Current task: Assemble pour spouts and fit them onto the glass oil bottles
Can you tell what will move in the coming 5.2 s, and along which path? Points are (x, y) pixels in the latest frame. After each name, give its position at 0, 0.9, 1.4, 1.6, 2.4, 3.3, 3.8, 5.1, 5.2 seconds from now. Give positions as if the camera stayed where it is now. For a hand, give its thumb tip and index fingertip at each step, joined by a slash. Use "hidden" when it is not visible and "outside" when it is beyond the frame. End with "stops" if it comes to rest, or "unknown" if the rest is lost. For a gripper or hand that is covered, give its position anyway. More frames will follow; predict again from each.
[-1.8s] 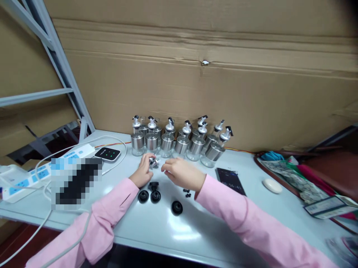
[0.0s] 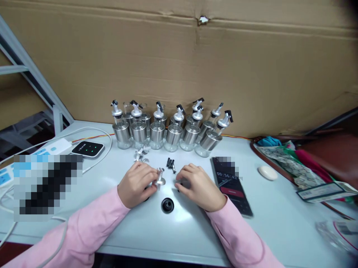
silver pour spout body: (161, 178) (162, 180) (162, 180) (162, 181) (163, 184) (166, 189) (169, 191) (172, 186) (173, 186)
left hand: (155, 179)/(158, 181) (155, 180)/(160, 182) (156, 180)/(160, 182) (156, 181)/(161, 182) (159, 183)/(162, 183) (157, 189)/(163, 181) (140, 160)/(140, 160) (138, 184)/(146, 182) (141, 180)/(148, 180)
right hand: (177, 184)/(177, 183) (176, 187)/(174, 182) (173, 183)/(170, 184) (173, 178)/(172, 177) (172, 174)/(170, 172) (175, 176)/(166, 179) (176, 177)/(169, 182) (179, 174)/(173, 177) (179, 173)/(173, 177)

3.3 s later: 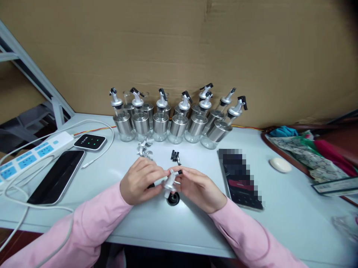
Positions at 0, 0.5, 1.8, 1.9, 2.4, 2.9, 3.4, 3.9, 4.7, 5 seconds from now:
silver pour spout body: (171, 182) (175, 185) (178, 179) (178, 180) (172, 182) (176, 178) (180, 176) (180, 177) (182, 162) (174, 166)
small black spout tip cap: (180, 172) (182, 172) (185, 169) (185, 169) (179, 172) (183, 168) (186, 166) (185, 168) (185, 165) (185, 164)
black ribbed stopper: hidden (146, 174) (146, 175) (146, 173) (160, 171) (162, 171) (165, 168) (163, 170) stops
left hand: (162, 182)/(168, 174) (143, 153)/(143, 152) (142, 176)/(149, 174) (144, 173)/(151, 173) (155, 168)/(162, 168) (155, 167)/(159, 167) (158, 168)/(158, 168) (158, 173)/(156, 176) (157, 174)/(157, 178) (158, 174)/(158, 179)
right hand: (181, 169)/(171, 173) (182, 171)/(174, 176) (185, 167)/(178, 170) (185, 166)/(178, 171) (179, 170)/(170, 174) (183, 165)/(174, 169) (186, 164)/(178, 167) (184, 165)/(178, 169) (194, 156)/(188, 155) (186, 162)/(179, 161)

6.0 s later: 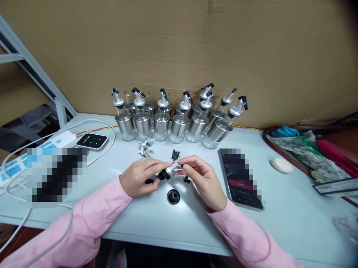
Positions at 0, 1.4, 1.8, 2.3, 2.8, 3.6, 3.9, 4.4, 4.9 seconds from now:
silver pour spout body: (173, 167) (174, 169) (172, 169) (167, 163) (168, 162) (169, 164) (167, 165) stops
left hand: (157, 176)/(172, 166) (159, 178)/(165, 171) (158, 180)/(173, 165) (161, 177)/(171, 160) (163, 178)/(167, 162) (162, 178)/(164, 165) (162, 181)/(165, 170) (161, 180)/(162, 173) (161, 182)/(162, 173)
right hand: (184, 165)/(180, 164) (179, 168)/(186, 170) (178, 168)/(186, 169) (170, 183)/(168, 164) (171, 181)/(170, 165) (172, 180)/(174, 166) (169, 183)/(172, 169) (171, 183)/(167, 166) (171, 184)/(167, 168)

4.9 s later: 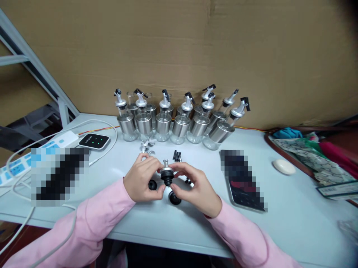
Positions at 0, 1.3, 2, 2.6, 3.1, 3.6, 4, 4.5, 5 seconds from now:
silver pour spout body: (167, 168) (166, 178) (167, 169) (167, 170) (165, 162) (165, 167) (162, 164) (159, 165) (164, 167)
small black spout tip cap: hidden hidden (168, 160) (162, 158) (161, 152) (164, 156) (160, 152) (162, 155) (170, 160)
black ribbed stopper: (167, 178) (167, 186) (166, 177) (167, 179) (165, 170) (161, 176) (157, 173) (152, 173) (157, 169)
black spout lever: hidden hidden (180, 157) (180, 157) (180, 157) (181, 158) (184, 156) (173, 165) (178, 170)
left hand: (162, 183)/(163, 173) (161, 189)/(159, 185) (165, 181)/(166, 173) (168, 184)/(169, 170) (164, 174)/(167, 163) (159, 178)/(168, 170) (155, 175)/(164, 168) (159, 175)/(162, 169) (164, 175)/(168, 154)
right hand: (173, 185)/(169, 169) (175, 191)/(170, 181) (171, 182)/(173, 175) (173, 174)/(169, 173) (185, 161)/(181, 160) (184, 164)/(181, 165) (185, 161)/(183, 161) (175, 168)/(172, 166) (178, 165)/(173, 160)

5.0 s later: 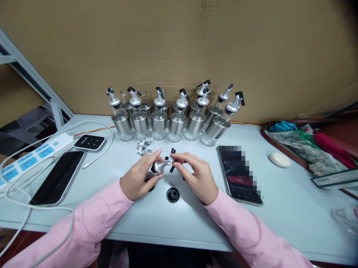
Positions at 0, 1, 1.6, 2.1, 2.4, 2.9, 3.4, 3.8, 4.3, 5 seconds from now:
silver pour spout body: (160, 166) (163, 174) (162, 170) (163, 174) (164, 175) (161, 175) (163, 178) (165, 175) (183, 169) (195, 160)
black ribbed stopper: (154, 168) hidden (155, 173) hidden hidden hidden hidden (157, 177) hidden hidden
black spout lever: (173, 167) (172, 173) (167, 163) (168, 169) (169, 170) (166, 168) (168, 171) (172, 168) (193, 169) (208, 158)
left hand: (161, 174)/(164, 152) (165, 181)/(175, 165) (165, 179)/(168, 158) (166, 183)/(171, 164) (166, 186)/(172, 165) (167, 189)/(169, 159) (168, 193)/(173, 162) (167, 186)/(172, 163) (147, 111)/(144, 97) (177, 90)/(183, 88)
right hand: (174, 163)/(170, 158) (170, 170)/(172, 166) (168, 174)/(167, 161) (166, 178)/(174, 172) (167, 179)/(174, 173) (169, 176)/(168, 164) (168, 177)/(165, 174) (170, 175)/(167, 170) (189, 154)/(186, 164) (204, 140)/(194, 152)

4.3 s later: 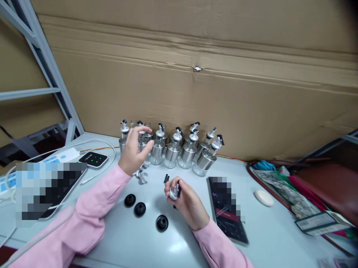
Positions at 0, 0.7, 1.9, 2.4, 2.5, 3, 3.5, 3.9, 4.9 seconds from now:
silver pour spout body: (174, 193) (185, 185) (196, 178) (186, 175) (187, 174) (182, 175) (170, 163) (163, 170) (165, 174)
black ribbed stopper: hidden hidden hidden hidden hidden (179, 181) (165, 169) hidden hidden
black spout lever: (179, 190) (189, 182) (199, 175) (190, 170) (192, 169) (187, 171) (179, 157) (167, 164) (171, 165)
glass oil bottle with steel sleeve: hidden hidden (171, 106) (159, 181) (158, 186) (157, 189) (157, 187) (156, 189) (157, 193)
left hand: (151, 141)/(151, 131) (175, 126)/(180, 125) (178, 66)/(174, 71) (160, 162)/(163, 158) (159, 169)/(163, 165) (161, 183)/(158, 171) (165, 186)/(154, 160) (167, 189)/(161, 161) (166, 189)/(163, 164)
right hand: (179, 179)/(176, 188) (192, 169)/(185, 179) (202, 170)/(197, 169) (185, 171)/(183, 169) (188, 170)/(186, 168) (187, 172)/(184, 165) (175, 165)/(178, 148) (167, 175)/(162, 160) (168, 184)/(163, 178)

